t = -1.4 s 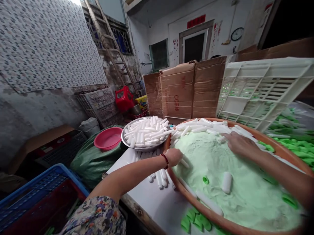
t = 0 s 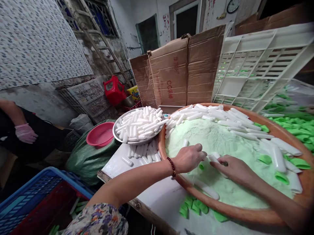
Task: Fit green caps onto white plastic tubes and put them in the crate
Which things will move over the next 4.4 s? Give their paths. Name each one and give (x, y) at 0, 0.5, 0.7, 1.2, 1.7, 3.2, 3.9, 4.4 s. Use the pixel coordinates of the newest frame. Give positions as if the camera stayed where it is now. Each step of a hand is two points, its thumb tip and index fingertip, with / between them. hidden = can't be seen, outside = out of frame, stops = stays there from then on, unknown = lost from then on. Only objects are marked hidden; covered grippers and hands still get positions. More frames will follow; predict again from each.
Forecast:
bunch of white plastic tubes: (216, 161) (218, 163) (219, 163) (217, 162) (219, 158) (205, 126) (221, 153) (215, 131)
left hand: (202, 159)/(204, 159) (190, 150)/(191, 147) (186, 150)/(185, 151) (195, 164)/(189, 161) (190, 157)/(183, 156) (207, 126)/(199, 131) (193, 150)/(195, 149) (218, 126)/(210, 131)
right hand: (211, 161)/(219, 170) (211, 161)/(222, 171) (211, 162)/(222, 172) (210, 161)/(222, 172) (212, 162)/(217, 167) (207, 130)/(210, 133) (223, 158)/(226, 159) (220, 132)/(223, 136)

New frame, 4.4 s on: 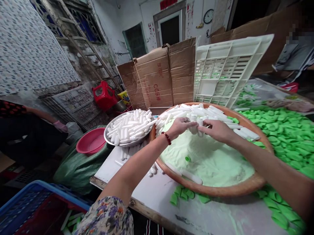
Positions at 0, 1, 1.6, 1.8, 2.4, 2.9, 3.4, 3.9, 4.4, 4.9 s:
bunch of white plastic tubes: (196, 126) (183, 145) (262, 220) (254, 217) (257, 223) (239, 219) (247, 221) (253, 232) (251, 225) outside
green cap: hidden hidden hidden (277, 212) outside outside stops
green cap: hidden hidden hidden hidden hidden hidden hidden (259, 218) (274, 220) (271, 234)
left hand: (196, 121)/(191, 126) (194, 143)/(190, 145) outside/(269, 224) outside/(258, 224) outside outside/(252, 228) outside/(250, 232) outside outside outside
right hand: (199, 127)/(202, 130) (184, 156)/(185, 146) (282, 188)/(274, 183) (284, 213)/(272, 204) outside (290, 212)/(282, 208) (278, 197)/(274, 194) (260, 217)/(254, 213) (273, 224)/(268, 216) (274, 230)/outside

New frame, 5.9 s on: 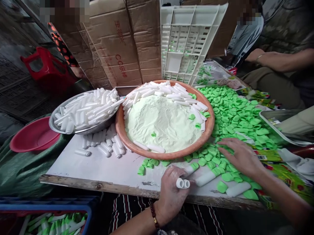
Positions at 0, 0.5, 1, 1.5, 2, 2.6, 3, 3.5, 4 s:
bunch of white plastic tubes: (183, 183) (194, 189) (195, 183) (195, 185) (195, 184) (195, 183) (194, 182) (196, 187) (190, 180)
green cap: hidden hidden hidden hidden (208, 167) (207, 165) (207, 164) (204, 183) (195, 175)
left hand: (192, 182)/(189, 179) (202, 190)/(198, 191) (202, 187)/(201, 184) (201, 186)/(202, 186) (202, 186)/(205, 184) (203, 187)/(205, 183) (202, 186)/(203, 184) (200, 186)/(204, 191) (199, 183)/(197, 187)
right hand: (221, 150)/(217, 146) (211, 158)/(208, 155) (220, 159)/(218, 160) (211, 161)/(212, 160) (210, 172)/(206, 167) (203, 153)/(205, 154) (204, 166)/(207, 166) (206, 187)/(204, 187) (201, 163)/(201, 165)

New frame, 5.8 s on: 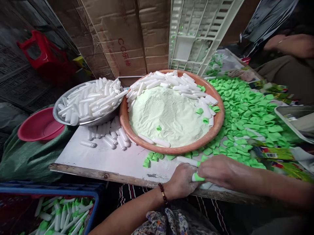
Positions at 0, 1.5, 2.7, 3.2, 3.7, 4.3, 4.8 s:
bunch of white plastic tubes: (196, 177) (180, 173) (189, 175) (189, 176) hidden hidden hidden
green cap: hidden (193, 174) (203, 167) (197, 173) hidden hidden hidden
green cap: hidden (178, 171) (188, 171) (189, 174) hidden hidden hidden
green cap: hidden (172, 174) (182, 175) (185, 177) hidden hidden hidden
left hand: (202, 181)/(200, 184) (188, 178)/(183, 173) (192, 185)/(192, 174) (193, 186)/(192, 183) unknown

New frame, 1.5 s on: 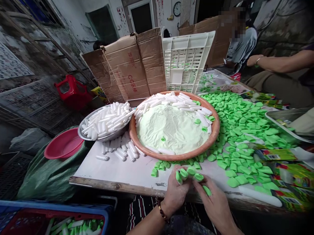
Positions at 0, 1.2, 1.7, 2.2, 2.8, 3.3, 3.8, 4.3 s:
bunch of white plastic tubes: (186, 177) (195, 178) (196, 181) hidden hidden hidden hidden hidden
bunch of white plastic tubes: hidden hidden hidden hidden (152, 146) (150, 147) (155, 146) (180, 137)
green cap: (198, 177) (206, 170) (203, 178) hidden hidden hidden hidden hidden
green cap: (191, 172) (198, 175) (199, 176) hidden hidden hidden hidden hidden
green cap: (184, 174) (194, 175) (196, 179) hidden hidden hidden hidden hidden
green cap: (179, 177) (189, 181) (193, 183) hidden hidden hidden hidden hidden
left hand: (193, 180)/(188, 176) (200, 189)/(198, 179) (202, 191)/(200, 187) unknown
right hand: (197, 182)/(195, 178) (209, 165)/(205, 161) (205, 178)/(200, 171) (180, 153)/(179, 152) (153, 147)/(157, 150) (154, 149)/(155, 151) (160, 148)/(159, 150) (180, 138)/(183, 140)

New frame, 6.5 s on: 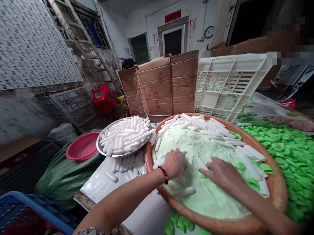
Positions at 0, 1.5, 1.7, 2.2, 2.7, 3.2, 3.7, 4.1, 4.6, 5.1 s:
bunch of white plastic tubes: (205, 163) (187, 134) (184, 125) (194, 137) (194, 157) (196, 167) outside outside outside outside
left hand: (186, 164)/(180, 163) (182, 137)/(180, 139) (184, 128)/(181, 130) (196, 143)/(191, 136) (208, 163)/(202, 153) (212, 179)/(208, 173) outside outside outside outside
right hand: (202, 168)/(211, 172) (189, 140)/(192, 142) (187, 132)/(188, 133) (196, 144)/(197, 144) (192, 149)/(192, 149) (242, 189)/(230, 177) outside outside outside (299, 225)/(296, 220)

